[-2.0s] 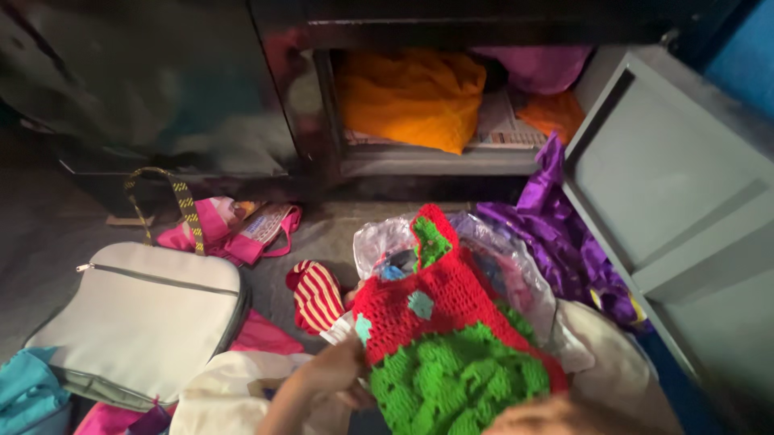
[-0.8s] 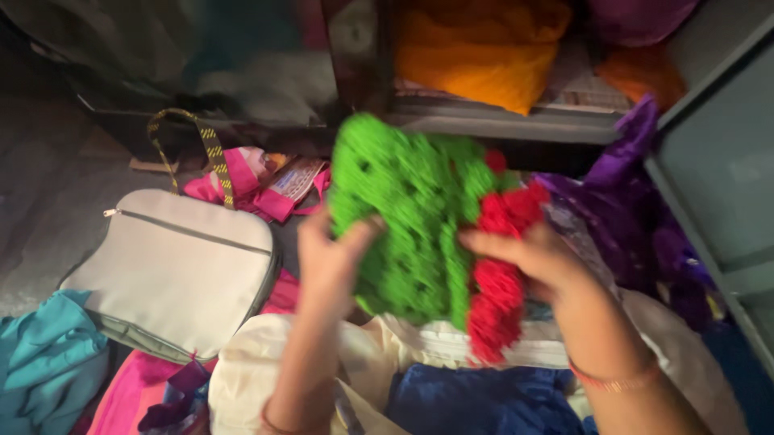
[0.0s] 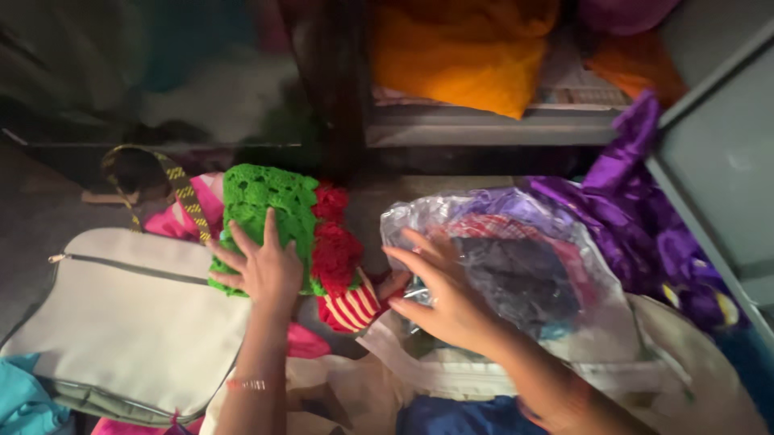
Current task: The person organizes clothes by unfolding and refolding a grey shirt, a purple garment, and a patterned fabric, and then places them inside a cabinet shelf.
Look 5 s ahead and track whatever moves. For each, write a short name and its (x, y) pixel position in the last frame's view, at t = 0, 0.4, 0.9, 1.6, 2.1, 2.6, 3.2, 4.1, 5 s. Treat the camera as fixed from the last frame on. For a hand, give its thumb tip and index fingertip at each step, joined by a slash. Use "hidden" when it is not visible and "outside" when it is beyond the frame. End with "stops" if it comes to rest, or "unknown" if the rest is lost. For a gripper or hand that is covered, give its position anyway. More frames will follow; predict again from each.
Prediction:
green and red crochet dress: (285, 230) (284, 258) stops
clear plastic bag of clothes: (508, 284) (511, 301) (555, 395) (548, 390) (556, 408) (574, 416) (583, 425) outside outside
grey blouse with blue lining: (510, 280) (510, 280) (536, 387) (490, 350) (501, 312) (488, 295) (498, 298) (511, 367) (474, 329)
left hand: (302, 246)/(277, 213) (412, 338)/(396, 301) outside/(417, 413) (423, 376)/(452, 338) (456, 419)/(480, 352) (447, 412)/(472, 353) (438, 388)/(468, 321) (455, 419)/(476, 323) outside/(437, 349)
right hand: (402, 307)/(396, 255) (610, 381)/(598, 322) outside/(700, 375) (496, 400)/(458, 339) (469, 381)/(445, 344) (464, 400)/(446, 346) (473, 373)/(463, 345) outside/(490, 380) (443, 382)/(444, 314)

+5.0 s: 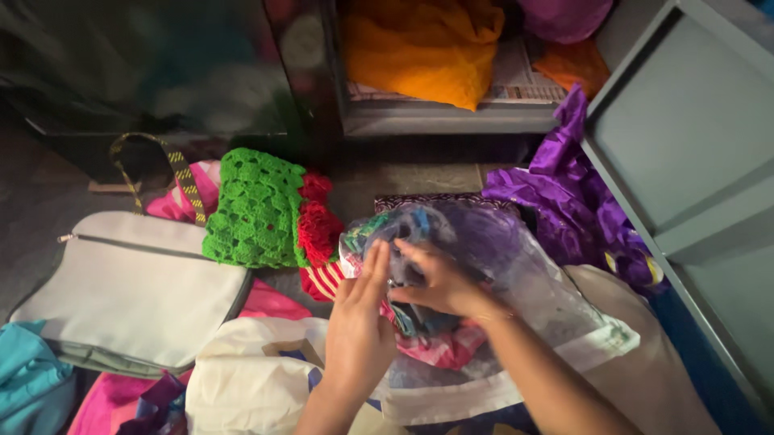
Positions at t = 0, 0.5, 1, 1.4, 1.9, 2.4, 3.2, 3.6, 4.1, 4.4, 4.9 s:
clear plastic bag of clothes: (478, 308) (465, 295) (485, 311) (497, 390) (505, 409) stops
grey blouse with blue lining: (426, 260) (410, 240) (413, 253) (444, 368) (426, 267) (415, 263) (464, 267) (462, 264) (440, 286) stops
left hand: (375, 319)/(381, 242) (382, 336)/(360, 266) (412, 285)/(395, 214) (465, 247)/(475, 225) (387, 313)/(396, 302) (391, 302)/(370, 289) (349, 279)/(351, 283) (386, 334)/(368, 343) (382, 288)/(359, 317) (388, 268)/(369, 283) (322, 215)/(330, 217)
right hand: (396, 295)/(400, 245) (434, 260)/(425, 268) (410, 302)/(406, 241) (501, 376)/(485, 339) (482, 352)/(455, 323) (441, 304)/(446, 264) (569, 188)/(552, 169) (603, 225)/(600, 204) (542, 290)/(555, 268) (531, 337)/(524, 291) (555, 329)/(553, 271)

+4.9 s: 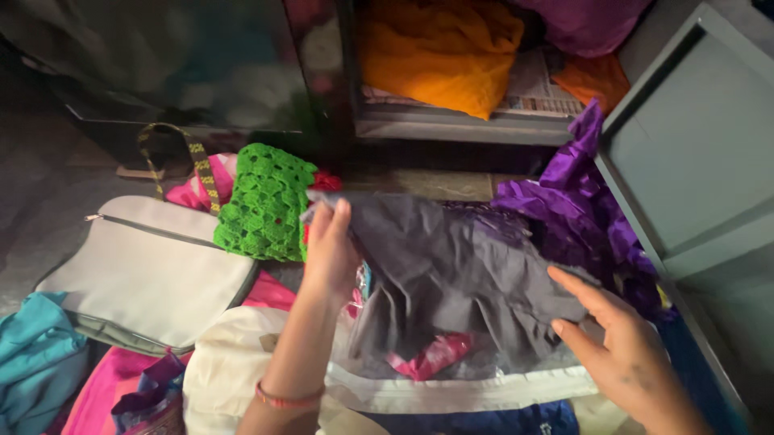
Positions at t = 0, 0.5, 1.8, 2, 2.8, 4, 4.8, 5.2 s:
grey blouse with blue lining: (447, 275) (482, 222) (441, 269) (439, 268) (458, 265) (449, 303) (445, 308) (445, 313)
left hand: (342, 204)/(350, 207) (440, 290)/(444, 289) (453, 273)/(454, 242) (430, 280)/(441, 262) (419, 284)/(418, 288) (420, 317)/(418, 290) (446, 282)/(437, 276) (453, 295)/(438, 287)
right hand: (557, 324)/(558, 269) (526, 198)/(491, 200) (521, 376)/(503, 329) (503, 384)/(490, 324) (543, 247)/(532, 236) (483, 328)/(491, 286) (464, 279)/(468, 276) (462, 285)/(460, 278)

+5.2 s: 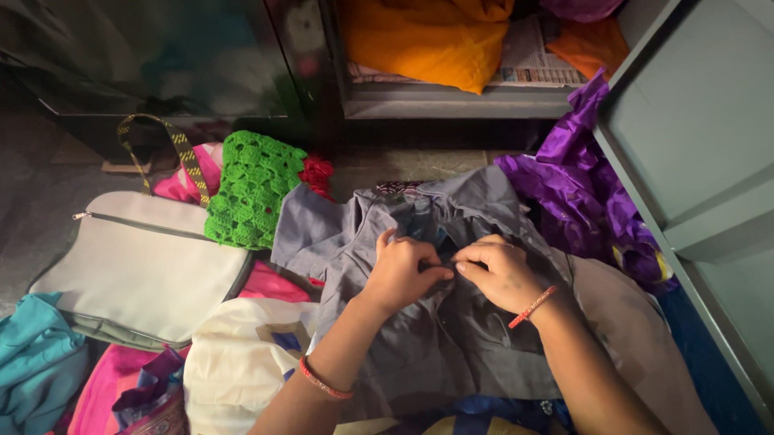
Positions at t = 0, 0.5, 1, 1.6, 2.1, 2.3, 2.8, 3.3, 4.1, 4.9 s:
grey blouse with blue lining: (441, 296) (444, 296) (451, 290) (448, 295) (450, 289) (455, 263) (452, 240) (430, 262) (431, 257) (432, 247)
left hand: (450, 277)/(433, 270) (447, 276)/(433, 272) (441, 360)/(446, 299) (345, 373)/(321, 319) (320, 381)/(341, 363) (279, 307)/(293, 292) (259, 116)/(246, 112) (393, 260)/(392, 229) (408, 230)/(414, 201) (354, 216)/(348, 202)
right hand: (458, 266)/(456, 259) (459, 269)/(462, 268) (475, 310)/(473, 259) (574, 336)/(593, 284) (627, 354)/(597, 333) (651, 312)/(631, 296) (644, 126)/(669, 109) (445, 256)/(449, 223) (430, 232)/(427, 210) (476, 207)/(494, 184)

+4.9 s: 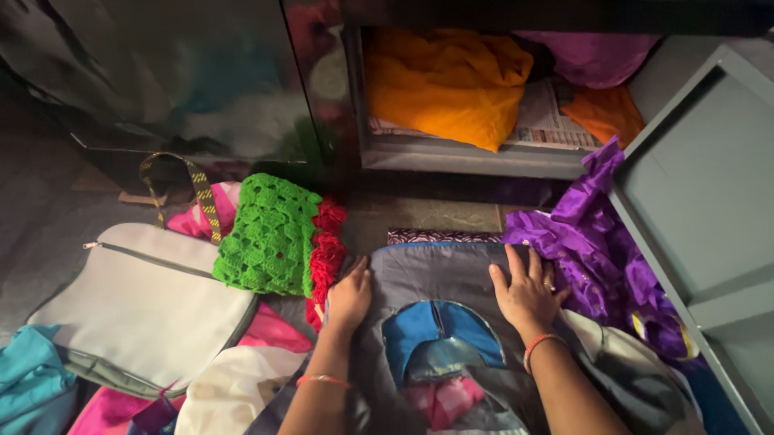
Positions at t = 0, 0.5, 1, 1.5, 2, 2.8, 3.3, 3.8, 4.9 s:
grey blouse with blue lining: (445, 308) (451, 323) (452, 343) (449, 345) (444, 353) (445, 342) (434, 329) (434, 336) (443, 350)
left hand: (366, 273)/(360, 257) (373, 315)/(373, 282) outside/(425, 420) outside outside (386, 362)/(383, 358) (381, 367)/(378, 353) (380, 373)/(387, 356) (404, 392)/(389, 393)
right hand: (492, 269)/(510, 244) (494, 297)/(509, 257) outside outside outside (406, 361)/(406, 354) (393, 335)/(390, 331) (397, 334)/(392, 334) (494, 411)/(496, 397)

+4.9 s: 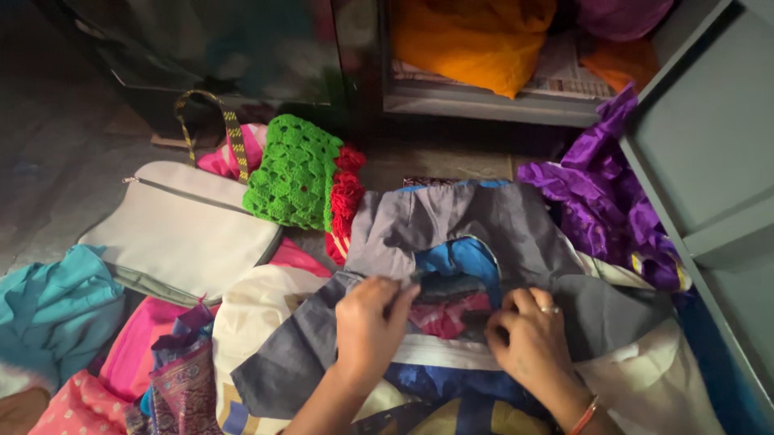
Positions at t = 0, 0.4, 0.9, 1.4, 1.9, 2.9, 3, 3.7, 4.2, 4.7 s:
grey blouse with blue lining: (450, 266) (450, 262) (485, 263) (545, 207) (532, 212) (425, 263) (422, 266) (416, 264) stops
left hand: (414, 289)/(401, 290) (467, 146)/(451, 160) (532, 163)/(487, 115) (464, 285)/(429, 244) (438, 260)/(432, 242) (368, 334)/(385, 321) (412, 326)/(429, 316) (480, 351)/(485, 328) (477, 354)/(488, 325) (477, 366)/(483, 333)
right hand: (490, 326)/(493, 314) (474, 194)/(467, 189) (503, 130)/(525, 77) (672, 73)/(675, 37) (691, 93)/(688, 69) (528, 339)/(512, 336) (525, 338)/(513, 335) (521, 337)/(510, 331) (504, 307)/(505, 296) (508, 285)/(506, 288)

